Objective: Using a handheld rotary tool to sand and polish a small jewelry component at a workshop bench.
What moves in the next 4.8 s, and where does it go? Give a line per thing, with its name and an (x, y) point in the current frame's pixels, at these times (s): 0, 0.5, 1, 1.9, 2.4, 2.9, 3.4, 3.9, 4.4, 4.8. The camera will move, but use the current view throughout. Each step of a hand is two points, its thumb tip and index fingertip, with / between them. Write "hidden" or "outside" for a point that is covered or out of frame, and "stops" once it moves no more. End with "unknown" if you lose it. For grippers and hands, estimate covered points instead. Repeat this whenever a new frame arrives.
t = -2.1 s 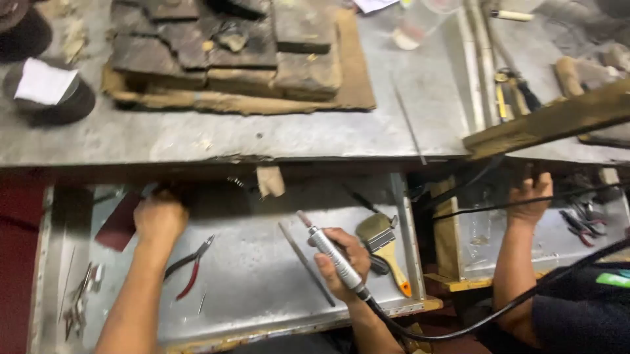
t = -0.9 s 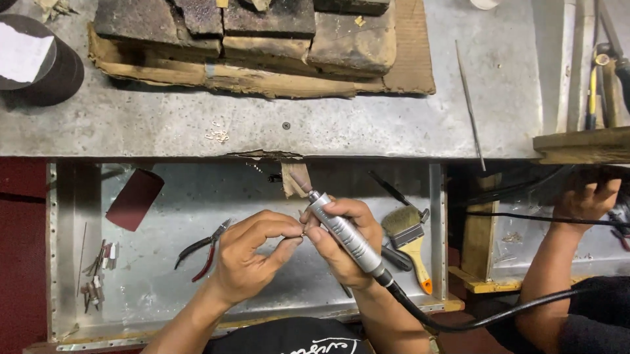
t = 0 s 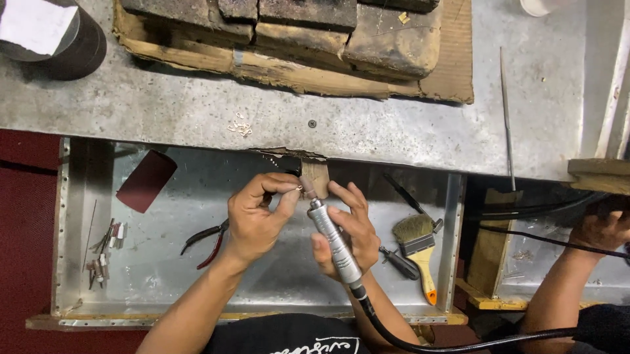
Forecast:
silver rotary tool handpiece: (334, 242) (333, 247) (333, 245) (351, 238) (354, 245) (359, 241) (336, 251) (404, 243) (409, 253) (407, 254)
small metal jewelry component: (299, 187) (295, 188) (298, 186) (292, 197) (317, 227) (321, 231) (298, 192) hidden hidden hidden
left hand: (299, 190)/(295, 187) (304, 188)/(301, 187) (294, 188)/(292, 186) (293, 196)/(290, 198) (312, 233)/(311, 223) (317, 238)/(315, 230) (292, 194)/(289, 193) (256, 183)/(253, 181) (322, 204)/(322, 208) (329, 201)/(325, 210)
right hand: (311, 235)/(327, 212) (312, 241)/(325, 217) (312, 239)/(327, 214) (324, 229)/(343, 209) (320, 231)/(338, 221) (328, 232)/(344, 217) (316, 248)/(329, 222) (389, 237)/(406, 211) (396, 244)/(411, 220) (394, 244)/(408, 220)

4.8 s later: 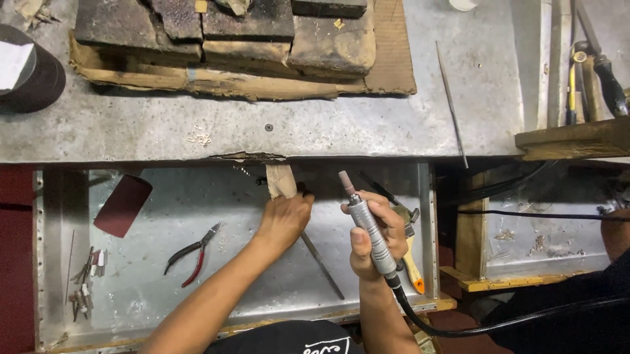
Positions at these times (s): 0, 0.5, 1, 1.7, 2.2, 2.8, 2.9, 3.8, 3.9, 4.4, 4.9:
silver rotary tool handpiece: (372, 237) (376, 232) (369, 238) (332, 258) (324, 255) (320, 229) (318, 226) (299, 237) stops
small metal jewelry component: hidden hidden hidden (296, 241) (286, 243) (282, 223) (278, 220) (268, 196) (268, 197) (266, 192) (267, 191)
left hand: (304, 202)/(302, 212) (309, 207)/(306, 208) (316, 239)/(315, 233) (290, 245)/(290, 236) (280, 244)/(282, 240) (280, 228)/(275, 229) (277, 223)/(274, 226) (263, 196)/(257, 193) stops
right hand: (358, 229)/(370, 205) (363, 225)/(377, 202) (342, 230)/(355, 211) (301, 243)/(309, 239) (292, 243)/(302, 237) (285, 221)/(304, 206) (285, 222)/(304, 203) (281, 238)/(291, 211) (280, 238)/(290, 211) (282, 236)/(294, 211) (284, 235)/(296, 210)

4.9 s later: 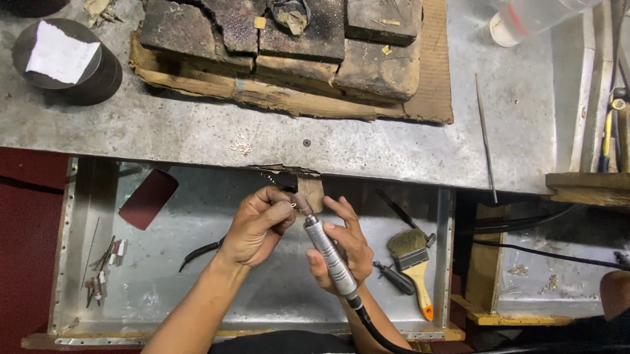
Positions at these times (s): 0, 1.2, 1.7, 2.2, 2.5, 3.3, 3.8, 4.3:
silver rotary tool handpiece: (330, 256) (342, 263) (350, 251) (345, 249) (328, 259) (336, 261) (344, 263) (350, 262)
red-and-black handled pliers: (205, 250) (205, 250) (205, 250) (205, 250) (205, 250) (205, 250) (205, 250) (193, 243)
small metal jewelry component: (294, 205) (300, 227) (311, 232) (300, 212) (295, 202) (296, 208) hidden hidden
left hand: (290, 206)/(286, 207) (299, 228)/(299, 218) (304, 236)/(300, 228) (292, 211)/(297, 213) (291, 204)/(289, 207) (295, 209)/(288, 210) (211, 177)/(214, 172) (200, 247)/(188, 233)
right hand: (311, 252)/(325, 229) (322, 261)/(337, 227) (318, 236)/(339, 228) (321, 254)/(330, 222) (312, 252)/(324, 230) (319, 251)/(330, 233) (328, 254)/(341, 236) (331, 256)/(347, 235)

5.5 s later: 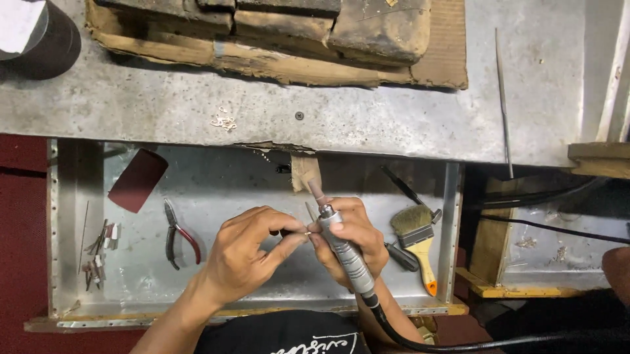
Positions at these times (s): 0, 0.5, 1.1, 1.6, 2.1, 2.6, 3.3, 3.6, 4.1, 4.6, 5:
silver rotary tool handpiece: (346, 251) (347, 248) (329, 242) (332, 244) (334, 246) (337, 242) (338, 245) (338, 245) (332, 242) (325, 242) (329, 231)
small metal jewelry component: (308, 233) (310, 231) (294, 183) (294, 181) (295, 182) (297, 182) (297, 184) (297, 184) (295, 180) (293, 181) (297, 189)
left hand: (305, 237)/(296, 227) (305, 231)/(304, 228) (289, 178)/(291, 182) (288, 176)/(290, 182) (289, 177)/(292, 181) (289, 177)/(292, 182) (289, 178)/(291, 184) (289, 178)/(292, 185) (289, 179)/(288, 182) (289, 180)/(289, 181) (293, 187)/(290, 185)
right hand: (315, 236)/(332, 227) (318, 233)/(335, 227) (310, 235)/(325, 212) (312, 236)/(327, 213) (314, 237)/(328, 216) (316, 234)/(330, 212) (317, 235)/(328, 214) (317, 235)/(328, 214) (311, 232)/(326, 211) (305, 235)/(321, 212) (305, 222)/(325, 195)

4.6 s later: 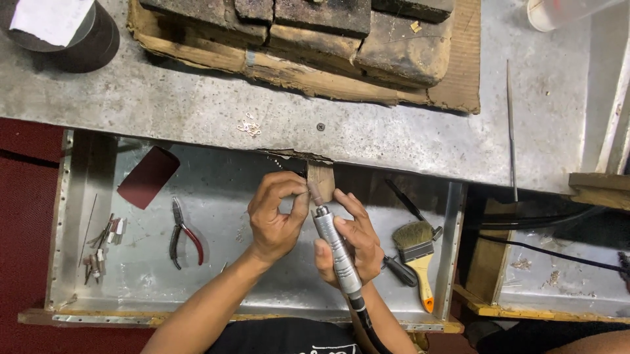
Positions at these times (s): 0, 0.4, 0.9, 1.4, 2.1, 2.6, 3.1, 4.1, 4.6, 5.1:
silver rotary tool handpiece: (337, 251) (343, 241) (340, 255) (336, 255) (336, 253) (335, 255) (356, 244) (344, 254) stops
right hand: (317, 242)/(334, 221) (320, 230)/(341, 205) (320, 244)/(337, 225) (317, 244)/(332, 225) (317, 242)/(334, 224) (316, 247)/(333, 227) (328, 235)/(348, 216) (325, 248)/(339, 224) (324, 247)/(336, 229) (324, 243)/(339, 225)

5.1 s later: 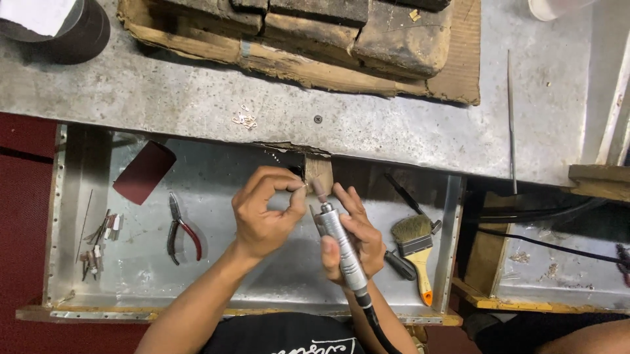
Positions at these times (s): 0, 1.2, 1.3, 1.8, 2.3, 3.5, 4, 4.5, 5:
silver rotary tool handpiece: (343, 248) (344, 239) (344, 241) (339, 236) (336, 238) (359, 242) (359, 239) (335, 242) (330, 242)
small metal jewelry component: (304, 184) (307, 175) (307, 176) (305, 177) (305, 177) (323, 214) (322, 217) (304, 181) (300, 183)
left hand: (298, 183)/(299, 189) (298, 178)/(302, 179) (298, 178)/(302, 179) (300, 176)/(300, 179) (301, 176)/(299, 182) (319, 212)/(318, 210) (318, 214)/(321, 213) (302, 181)/(300, 183) (302, 181)/(298, 186)
right hand: (323, 236)/(337, 218) (324, 226)/(338, 208) (325, 230)/(338, 211) (318, 223)/(335, 205) (315, 226)/(331, 206) (329, 223)/(352, 220) (328, 213)/(350, 211) (317, 235)/(331, 210) (310, 233)/(327, 209)

